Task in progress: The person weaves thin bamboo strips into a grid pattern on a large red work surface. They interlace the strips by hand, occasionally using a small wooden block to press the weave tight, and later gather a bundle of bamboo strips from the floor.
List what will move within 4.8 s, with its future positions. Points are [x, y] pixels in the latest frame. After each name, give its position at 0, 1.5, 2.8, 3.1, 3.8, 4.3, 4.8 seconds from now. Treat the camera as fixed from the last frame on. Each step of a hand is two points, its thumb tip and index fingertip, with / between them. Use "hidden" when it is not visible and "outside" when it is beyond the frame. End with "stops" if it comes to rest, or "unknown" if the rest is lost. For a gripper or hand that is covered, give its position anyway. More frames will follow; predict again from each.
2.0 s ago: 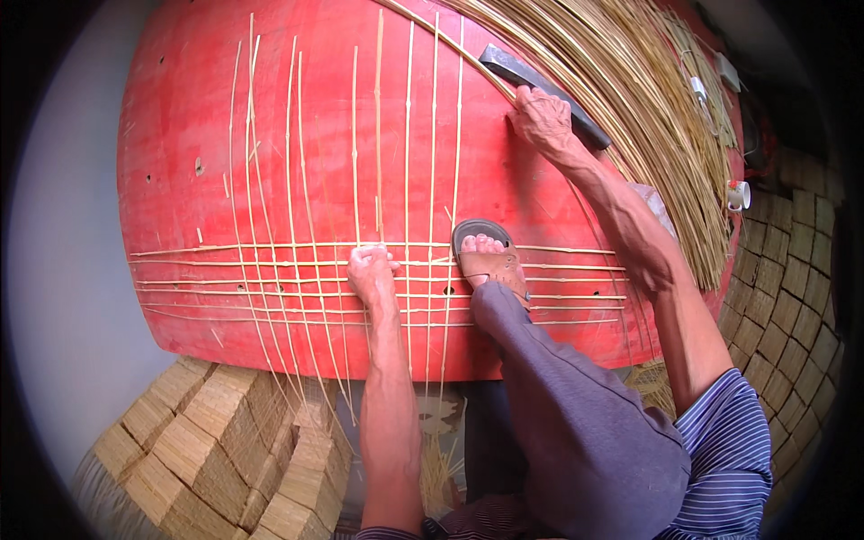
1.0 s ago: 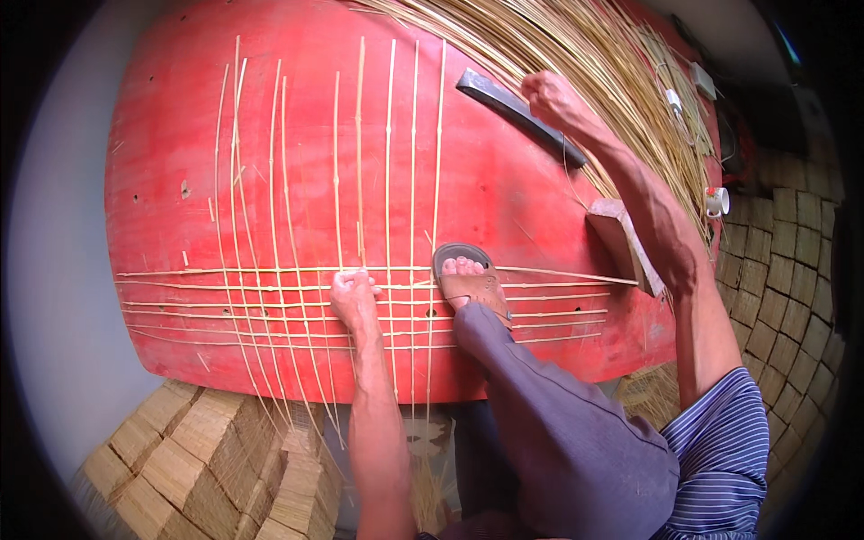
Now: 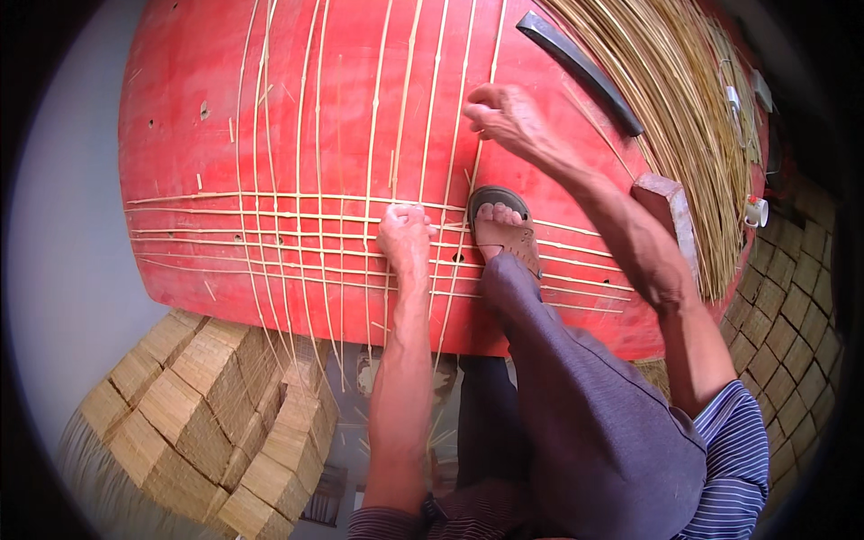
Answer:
thin bamboo strip: [475, 173] [475, 173] [475, 173] [475, 173] [468, 191] [469, 191] [452, 263]
thin bamboo strip: [450, 173] [444, 181] [445, 200] [442, 198] [442, 193] [442, 195] [434, 261]
left hand: [411, 208]/[410, 214] [440, 206]/[439, 214] [440, 204]/[438, 212] [459, 210]/[458, 217] [451, 208]/[447, 214] [457, 208]/[454, 213] [432, 297]/[431, 291]
right hand: [463, 105]/[467, 102] [450, 117]/[457, 129] [442, 177]/[448, 172] [477, 125]/[482, 128] [456, 179]/[465, 193] [460, 174]/[465, 183] [460, 284]/[463, 278]

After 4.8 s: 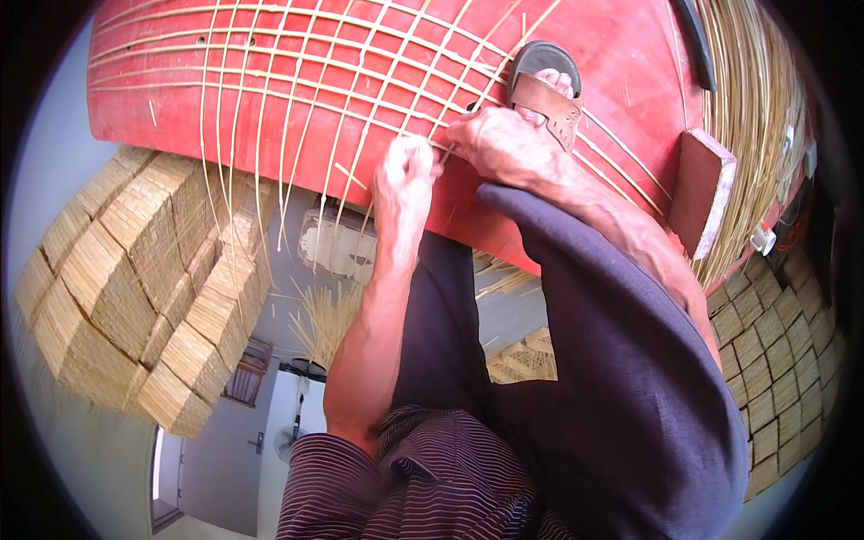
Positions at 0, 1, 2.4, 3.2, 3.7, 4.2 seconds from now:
left hand: [429, 146]/[428, 142] [390, 123]/[380, 141] [419, 110]/[405, 130] [417, 112]/[405, 132] [415, 85]/[408, 108] [411, 88]/[407, 113]
right hand: [469, 142]/[475, 136] [491, 193]/[477, 170] [483, 175]/[486, 157] [475, 153]/[483, 139] [477, 151]/[485, 134] [483, 158]/[483, 137]

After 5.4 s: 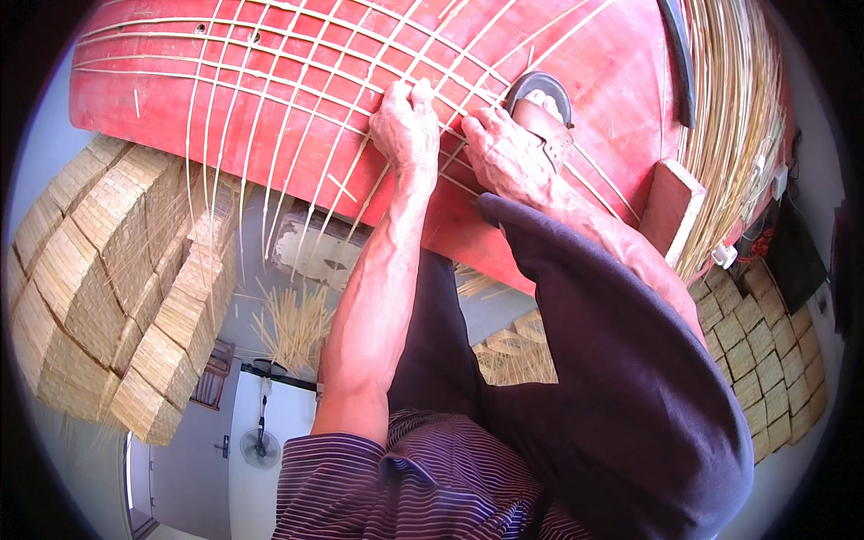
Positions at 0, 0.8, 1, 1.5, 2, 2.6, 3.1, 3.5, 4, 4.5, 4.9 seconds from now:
thin bamboo strip: [495, 104] [495, 104] [495, 104] [495, 104] [495, 104] [429, 184] [431, 182] [427, 188] [416, 197] [400, 198] [400, 198]
thin bamboo strip: [473, 92] [473, 92] [473, 92] [473, 92] [473, 92] [473, 92] [473, 92] [473, 92] [473, 92] [417, 169] [414, 170]
left hand: [426, 81]/[414, 103] [370, 55]/[362, 89] [367, 58]/[362, 93] [368, 59]/[368, 90] [385, 199]/[380, 200] [409, 239]/[391, 233] [442, 196]/[439, 195] [450, 192]/[446, 201] [425, 202]/[416, 199] [399, 219]/[378, 212] [423, 183]/[421, 187]
right hand: [474, 147]/[472, 134] [439, 111]/[440, 95] [436, 109]/[432, 93] [437, 113]/[436, 100] [454, 170]/[458, 162] [448, 167]/[456, 160] [448, 162]/[455, 156] [449, 163]/[453, 156] [444, 163]/[447, 155] [428, 153]/[431, 147] [432, 154]/[427, 147]

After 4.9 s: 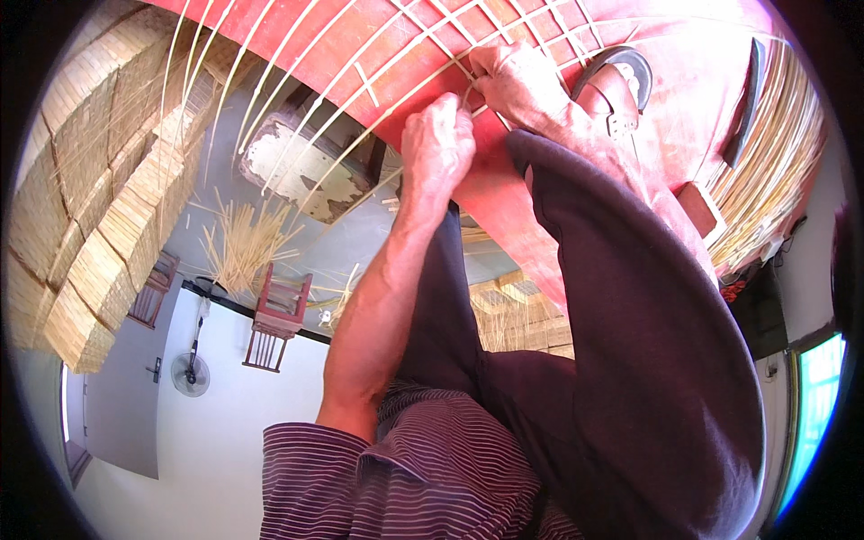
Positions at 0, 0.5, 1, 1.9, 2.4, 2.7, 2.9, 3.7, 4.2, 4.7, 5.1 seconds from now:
left hand: [465, 108]/[457, 113] [457, 108]/[449, 109] [393, 120]/[372, 110] [400, 88]/[386, 80] [380, 92]/[360, 79] [411, 58]/[402, 63] [425, 56]/[414, 67] [341, 79]/[322, 72] [384, 45]/[373, 50] [402, 28]/[389, 36] [396, 26]/[385, 33]
right hand: [483, 82]/[479, 72] [483, 78]/[485, 71] [463, 56]/[462, 51] [451, 56]/[458, 46] [442, 29]/[443, 20] [442, 26]/[440, 22] [439, 32]/[440, 22] [419, 21]/[445, 22] [409, 12]/[438, 15] [418, 18]/[437, 22] [461, 2]/[475, 9]

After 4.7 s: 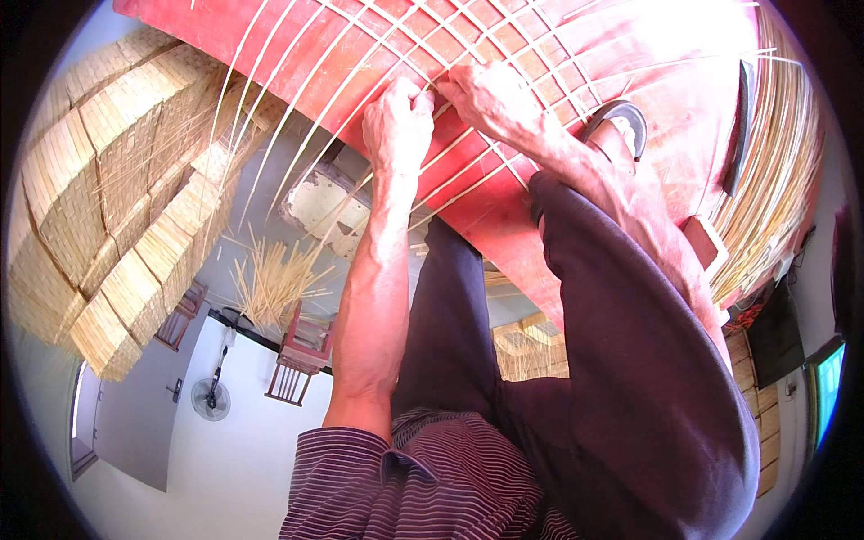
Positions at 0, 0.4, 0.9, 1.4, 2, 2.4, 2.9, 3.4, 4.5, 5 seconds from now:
pale reddish rectangular block: [705, 246] [705, 246] [705, 246] [705, 246] [705, 246] [705, 246] [704, 269] [700, 264] outside outside
left hand: [426, 96]/[415, 103] [420, 94]/[412, 101] [438, 71]/[428, 64] [434, 67]/[430, 64] [449, 86]/[437, 78] [471, 114]/[451, 119] [456, 33]/[425, 67] [452, 39]/[427, 70] [447, 103]/[438, 104] [449, 94]/[443, 98]
right hand: [439, 88]/[455, 90] [475, 75]/[486, 80] [498, 28]/[512, 46] [493, 27]/[511, 42] [699, 198]/[707, 193] [680, 285]/[703, 279] [680, 276]/[696, 274] [681, 278]/[695, 275] [488, 19]/[543, 0] [409, 25]/[441, 3]

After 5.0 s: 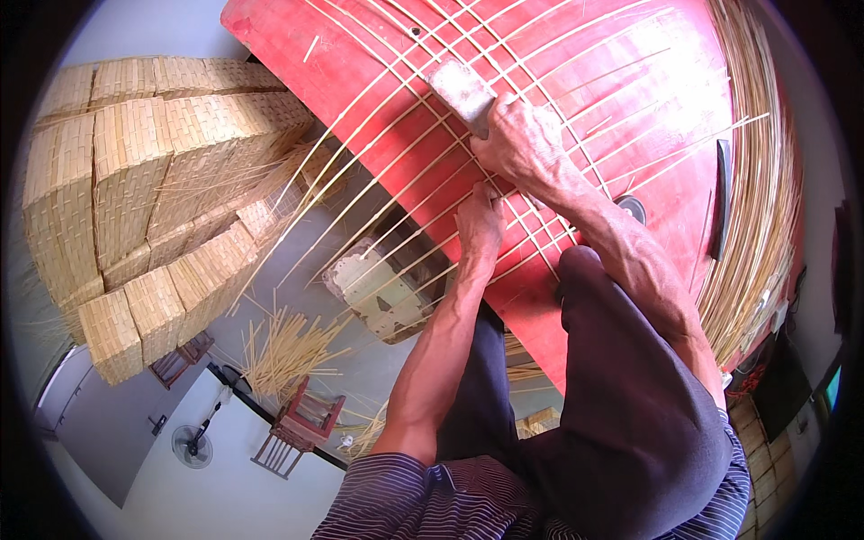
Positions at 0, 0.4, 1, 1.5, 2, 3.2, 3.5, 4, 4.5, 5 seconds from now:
pale reddish rectangular block: [470, 103] [481, 135] stops
thin bamboo strip: [553, 220] [553, 220] [553, 220] [553, 220] [553, 220] [557, 224] [558, 224] [564, 220] [581, 223] [565, 221]
left hand: [496, 193]/[491, 196] [496, 195]/[489, 193] [528, 244]/[521, 237] [529, 241]/[523, 235] [523, 241]/[518, 238] [508, 208]/[503, 207] [509, 208]/[502, 210] [504, 207]/[498, 211] [529, 236]/[522, 234] [525, 224]/[520, 224]
right hand: [486, 135]/[507, 120] [503, 139]/[534, 122] [607, 399]/[607, 405] [630, 456]/[628, 461] [637, 294]/[634, 298] [564, 185]/[564, 198] [563, 184]/[564, 197] [563, 186]/[564, 197] [580, 272]/[581, 278] [573, 199]/[574, 203]

